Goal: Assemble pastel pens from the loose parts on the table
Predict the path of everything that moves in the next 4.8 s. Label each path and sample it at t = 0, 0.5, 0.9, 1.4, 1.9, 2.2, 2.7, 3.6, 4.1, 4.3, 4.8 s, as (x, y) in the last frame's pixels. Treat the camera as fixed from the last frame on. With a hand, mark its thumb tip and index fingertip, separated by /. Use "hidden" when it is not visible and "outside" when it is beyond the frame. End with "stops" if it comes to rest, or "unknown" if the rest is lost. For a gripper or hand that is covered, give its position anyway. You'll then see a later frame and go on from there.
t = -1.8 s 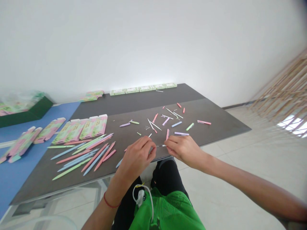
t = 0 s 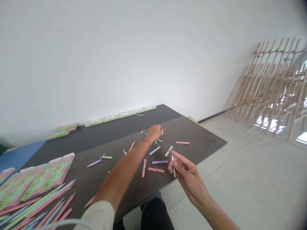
white pen refill: (173, 165) (178, 161) (173, 160) (152, 182) (137, 188) (134, 190) (129, 198) (122, 217) (121, 216) (122, 217) (122, 210)
small metal spring: (171, 153) (176, 157) (170, 157) (145, 181) (127, 188) (124, 191) (117, 200) (96, 220) (96, 221) (98, 222) hidden
pink tapered front pen barrel: (162, 132) (163, 129) (142, 164) (104, 222) (85, 228) (84, 228) (83, 226) (90, 218) (85, 226) (92, 223) (102, 220)
left hand: (163, 132)/(160, 129) (167, 131)/(165, 128) (140, 162)/(148, 156) (102, 219)/(111, 215) (91, 221)/(91, 217) (91, 220)/(90, 218) (90, 221)/(89, 218) (95, 218)/(96, 215) (92, 227)/(94, 223) (95, 226)/(98, 222) (110, 222)/(114, 216)
right hand: (173, 161)/(170, 152) (178, 163)/(174, 155) (174, 164)/(168, 154) (153, 186)/(146, 176) (139, 194)/(130, 182) (135, 197)/(127, 184) (130, 206)/(119, 196) (125, 217)/(98, 214) (125, 214)/(97, 219) (125, 215)/(100, 220) (110, 212)/(109, 209)

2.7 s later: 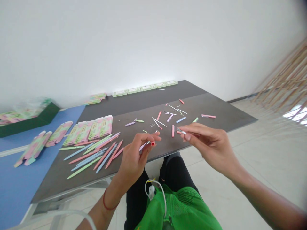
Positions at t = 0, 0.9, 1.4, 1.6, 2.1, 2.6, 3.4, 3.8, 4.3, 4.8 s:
white pen refill: (184, 132) (180, 142) (174, 145) (173, 146) (170, 145) (164, 141) (163, 144) stops
small metal spring: (179, 130) (167, 138) (161, 142) (161, 144) hidden hidden hidden hidden hidden hidden
pink tapered front pen barrel: (153, 144) (153, 143) (152, 145) (155, 145) (158, 147) (154, 146) (153, 150) stops
left hand: (153, 144)/(152, 143) (154, 145)/(154, 143) (154, 148)/(155, 146) (155, 149)/(157, 147) (161, 150)/(164, 148) (155, 148)/(157, 147) (161, 151)/(162, 151) (168, 151)/(167, 160) (169, 156)/(167, 164) (169, 156)/(166, 166)
right hand: (185, 137)/(178, 129) (182, 143)/(165, 136) (177, 144)/(160, 142) (176, 145)/(160, 145) (166, 141)/(162, 141) (182, 124)/(175, 119) (207, 121)/(215, 129) stops

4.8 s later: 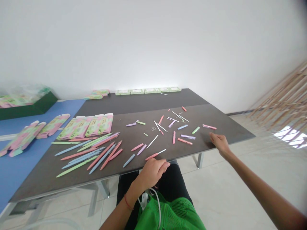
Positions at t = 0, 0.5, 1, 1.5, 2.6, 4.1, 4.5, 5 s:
pink rear pen barrel: (161, 120) (161, 120) (161, 120) (161, 120) (161, 120) (163, 115) stops
right hand: (209, 133)/(217, 142) (212, 132)/(218, 142) (212, 132)/(218, 142) (203, 136)/(211, 143) (184, 144)/(181, 142) (165, 119)/(168, 119) (167, 117)/(167, 117) (167, 115)/(167, 117)

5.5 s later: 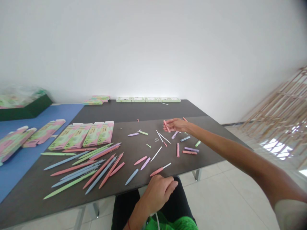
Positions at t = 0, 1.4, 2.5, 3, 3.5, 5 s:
pink rear pen barrel: (166, 126) (169, 134) stops
small pink pen plunger: (138, 120) (138, 120) hidden hidden (201, 172) (195, 175)
tiny pale pink click cam: (163, 126) (163, 126) hidden hidden (198, 160) (187, 172)
left hand: (176, 182)/(171, 194) (176, 181)/(171, 194) (143, 119)/(140, 116) (167, 144)/(168, 143) (188, 171)/(189, 172) (180, 179)/(187, 177)
right hand: (162, 128)/(164, 128) (168, 135)/(165, 133) (183, 132)/(183, 133) (189, 141)/(187, 140) (198, 164)/(197, 158) (188, 170)/(185, 171)

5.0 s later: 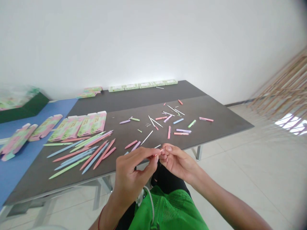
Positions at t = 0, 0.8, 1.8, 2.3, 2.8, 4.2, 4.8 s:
small pink pen plunger: (159, 151) (142, 166) (161, 157) (162, 155) (158, 157) (152, 157) (131, 160)
tiny pale pink click cam: (162, 150) (145, 163) (164, 155) (164, 153) (161, 155) (154, 156) (133, 159)
left hand: (156, 157)/(161, 155) (138, 170)/(142, 169) (160, 163)/(166, 160) (160, 163)/(166, 158) (157, 162)/(162, 158) (150, 160)/(154, 160) (131, 164)/(135, 162)
right hand: (166, 149)/(165, 150) (167, 149)/(165, 152) (166, 154)/(164, 158) (166, 153)/(164, 157) (165, 153)/(164, 157) (161, 140)/(160, 142) (157, 118)/(157, 118)

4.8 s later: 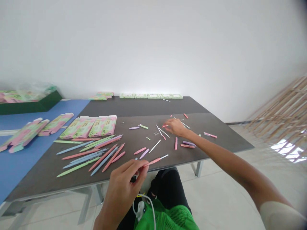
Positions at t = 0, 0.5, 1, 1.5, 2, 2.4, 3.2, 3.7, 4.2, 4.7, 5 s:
white pen refill: (164, 157) (164, 157) (164, 157) (164, 157) (164, 157) (164, 157) (168, 151) (175, 153) hidden hidden hidden
pink tapered front pen barrel: (155, 161) hidden hidden hidden hidden hidden (160, 153) (166, 154) (168, 154) (164, 154) (161, 152)
pink rear pen barrel: (166, 126) (171, 150) (171, 156) (173, 157) (174, 154) (174, 153) (187, 147) (186, 151) (180, 154) stops
small pink pen plunger: (147, 165) (158, 161) (164, 161) (169, 157) hidden hidden hidden hidden hidden hidden hidden
tiny pale pink click cam: (150, 164) (161, 158) (166, 157) hidden hidden hidden hidden hidden hidden hidden hidden
left hand: (147, 168)/(151, 167) (158, 167)/(162, 167) (163, 167)/(168, 166) (168, 163)/(172, 159) (168, 160)/(172, 152) (158, 158)/(159, 153) (159, 156)/(161, 155) (166, 157)/(169, 155) (169, 156)/(171, 155) (170, 156)/(171, 153) (167, 152)/(167, 146)
right hand: (166, 128)/(165, 128) (172, 151)/(166, 148) (170, 155)/(164, 154) (171, 156)/(167, 157) (173, 155)/(168, 155) (173, 153)/(169, 153) (185, 150)/(180, 151) (184, 153)/(178, 154) (181, 154)/(174, 155) (179, 156)/(174, 159) (180, 155)/(177, 159)

